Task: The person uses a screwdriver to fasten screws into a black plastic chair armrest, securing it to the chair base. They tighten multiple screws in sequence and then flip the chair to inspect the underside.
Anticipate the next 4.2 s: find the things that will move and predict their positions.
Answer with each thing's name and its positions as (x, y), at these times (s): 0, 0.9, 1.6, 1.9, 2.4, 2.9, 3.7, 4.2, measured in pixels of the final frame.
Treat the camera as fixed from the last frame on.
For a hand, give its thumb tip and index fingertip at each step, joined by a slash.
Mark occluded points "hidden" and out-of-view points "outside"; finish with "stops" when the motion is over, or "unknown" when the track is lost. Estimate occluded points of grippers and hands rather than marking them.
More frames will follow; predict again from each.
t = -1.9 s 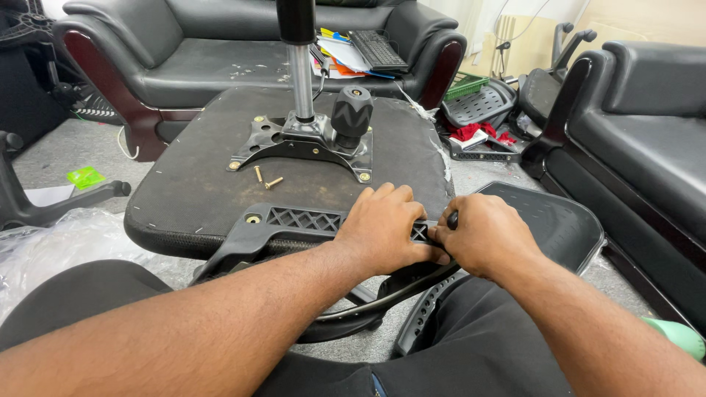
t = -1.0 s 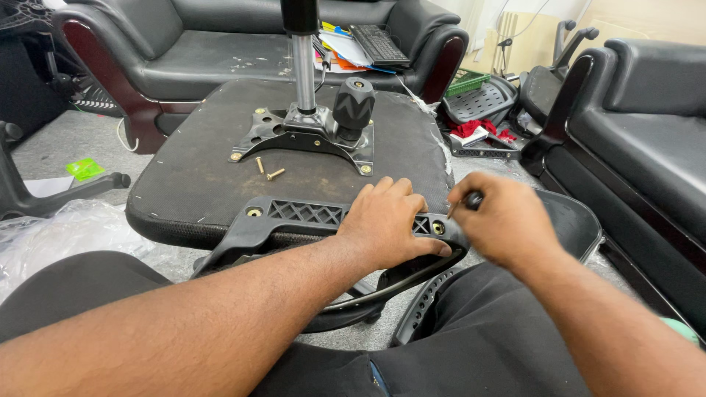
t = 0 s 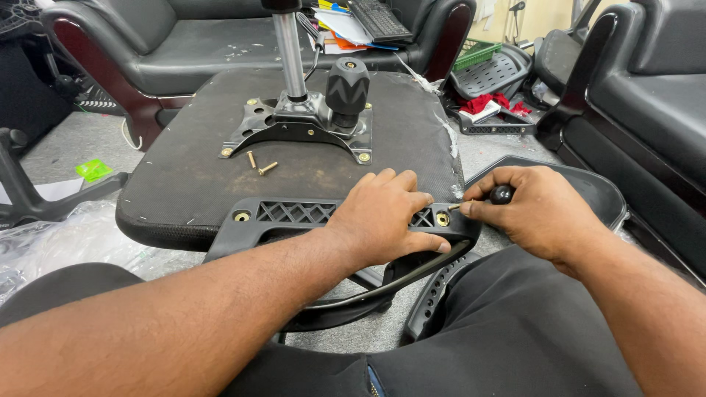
black-handled screwdriver: (502, 196) (465, 202) (462, 191) (466, 190) (533, 241) (501, 228) (497, 186) (491, 192)
brass screw: (455, 208) (439, 220) (442, 219) (443, 218) (445, 217) (448, 212) (454, 205) (451, 210)
black plastic armrest: (335, 217) (335, 217) (338, 216) (340, 216) (336, 213) (342, 213) (348, 202) (344, 207)
left hand: (447, 252)/(425, 203) (444, 257)/(424, 209) (445, 258)/(421, 210) (446, 255)/(423, 210) (444, 251)/(422, 205) (452, 249)/(425, 207) (457, 242)/(432, 200) (457, 242)/(425, 200)
right hand: (460, 210)/(468, 206) (443, 227)/(450, 217) (435, 217)/(453, 212) (434, 215)/(448, 218) (444, 214)/(447, 214) (443, 207)/(454, 213) (457, 200)/(467, 204) (449, 207)/(456, 209)

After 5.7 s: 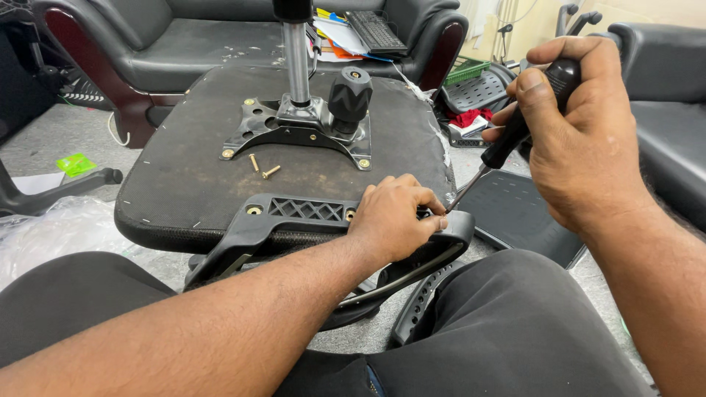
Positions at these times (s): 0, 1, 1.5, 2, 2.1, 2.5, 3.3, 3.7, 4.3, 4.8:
black-handled screwdriver: (507, 141) (494, 132) (488, 131) (481, 135) (481, 138) stops
right hand: (528, 80)/(538, 59) (489, 90)/(518, 33) (487, 86)/(513, 15) (478, 112)/(485, 46) (474, 112)/(489, 51) (464, 121)/(488, 43) (470, 112)/(496, 34) (478, 122)/(512, 24) (463, 127)/(498, 25) (462, 127)/(493, 45)

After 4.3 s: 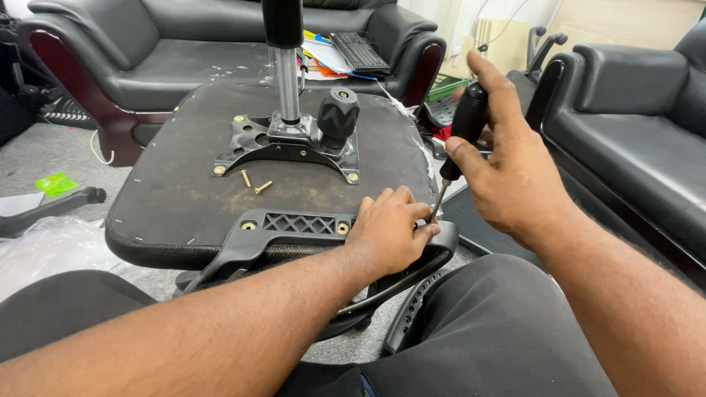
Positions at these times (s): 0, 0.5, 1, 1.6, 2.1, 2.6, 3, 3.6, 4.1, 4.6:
black-handled screwdriver: (458, 152) (459, 155) (460, 154) (439, 97) (274, 177) (349, 200) (332, 227) (345, 232) (279, 139) (256, 139)
brass screw: (263, 187) (263, 187) (263, 187) (263, 187) (258, 203) (254, 218) (251, 229) (255, 227) stops
black plastic armrest: (342, 228) (343, 229) (343, 226) (348, 225) (329, 233) (344, 232) (337, 236) (330, 238) (343, 232) (344, 229)
left hand: (437, 230)/(428, 220) (435, 230)/(428, 217) (430, 230)/(427, 217) (353, 222)/(347, 200) (285, 269)/(267, 214) (284, 274)/(268, 211) (284, 270)/(260, 222) (262, 249)/(258, 216) (254, 238)/(257, 222) (253, 235)/(255, 222)
right hand: (443, 141)/(471, 52) (442, 142)/(467, 69) (451, 141)/(470, 77) (421, 120)/(422, 72) (264, 195)/(262, 174) (279, 192)/(285, 185) (257, 223)/(258, 221) (260, 230)/(270, 224) (256, 97)/(258, 58) (237, 101)/(245, 54)

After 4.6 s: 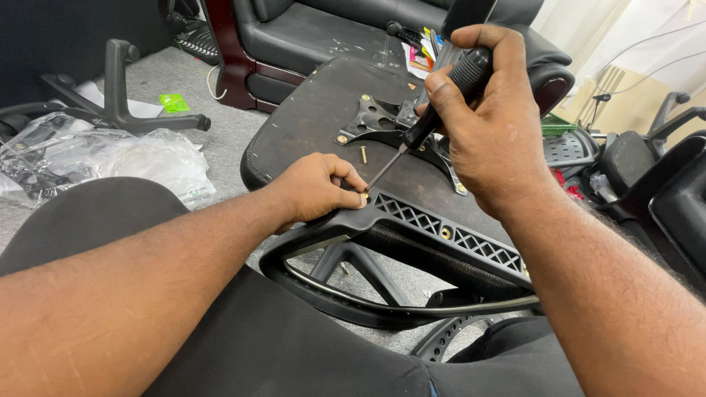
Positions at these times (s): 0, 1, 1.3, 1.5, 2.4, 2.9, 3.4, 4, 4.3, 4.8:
black-handled screwdriver: (426, 125) (401, 114) (390, 109) (393, 116) (392, 98) (382, 105) (382, 116) (388, 118) (381, 120) (390, 124)
black plastic armrest: (446, 234) (442, 236) (441, 232) (440, 233) (419, 221) (420, 228) (424, 227) (421, 226) (434, 230) (433, 230)
left hand: (361, 207)/(363, 196) (363, 206)/(363, 195) (367, 198)/(362, 193) (367, 198)/(364, 194) (362, 190)/(366, 179) (358, 192)/(368, 181) (362, 200)/(362, 189) (364, 197)/(368, 186) (371, 201)/(366, 189) (365, 197)/(365, 189)
right hand: (430, 85)/(455, 45) (398, 69)/outside (382, 72)/outside (384, 92)/(404, 23) (376, 75)/outside (375, 81)/(393, 0) (378, 100)/(388, 36) (379, 95)/(408, 23) (384, 109)/(386, 41) (367, 105)/(391, 46)

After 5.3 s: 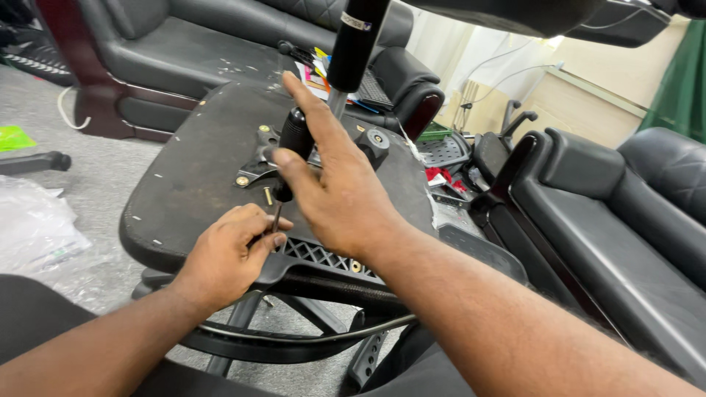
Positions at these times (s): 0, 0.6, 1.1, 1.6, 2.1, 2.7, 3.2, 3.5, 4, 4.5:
black-handled screwdriver: (288, 171) (285, 167) (276, 170) (287, 174) (297, 179) (277, 177) (286, 178) (287, 175) (273, 177) (284, 179)
left hand: (278, 238)/(284, 228) (277, 231)/(285, 218) (278, 225)/(288, 217) (279, 229)/(283, 220) (282, 229)/(285, 215) stops
right hand: (275, 149)/(289, 70) (268, 144)/(287, 74) (272, 141)/(272, 72) (280, 153)/(285, 94) (291, 150)/(312, 104) (266, 147)/(275, 65) (269, 158)/(284, 89) (279, 158)/(289, 94) (264, 147)/(270, 67) (272, 158)/(280, 91)

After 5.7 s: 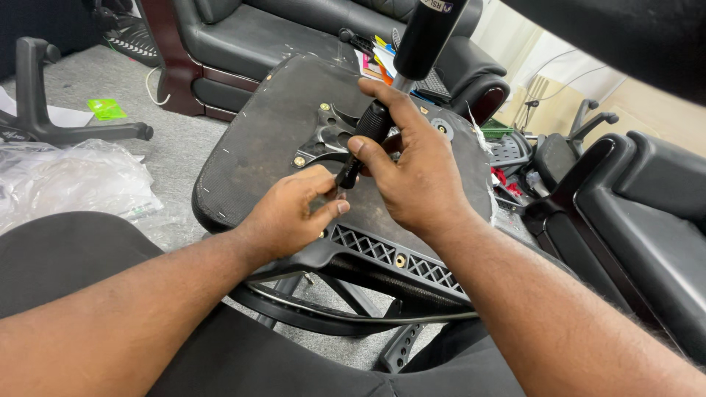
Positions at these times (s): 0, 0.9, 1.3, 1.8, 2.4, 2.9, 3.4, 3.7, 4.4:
black-handled screwdriver: (354, 163) (350, 165) (346, 156) (351, 158) (361, 167) (363, 168) (365, 168) (446, 138) (462, 268)
black plastic armrest: (400, 261) (397, 263) (403, 258) (405, 256) (405, 253) (407, 256) (408, 254) (408, 252) (376, 246)
left hand: (349, 210)/(344, 191) (298, 285)/(307, 208) (314, 264)/(321, 206) (320, 270)/(326, 188) (333, 270)/(334, 188) (334, 271)/(336, 192) (335, 270)/(338, 200) (333, 268)/(337, 203) (334, 278)/(332, 199)
right hand: (354, 147)/(364, 86) (353, 146)/(358, 98) (348, 132)/(351, 61) (354, 126)/(368, 57) (360, 150)/(379, 86) (358, 150)/(386, 102) (359, 144)/(397, 103) (422, 131)/(444, 101) (359, 296)/(372, 215)

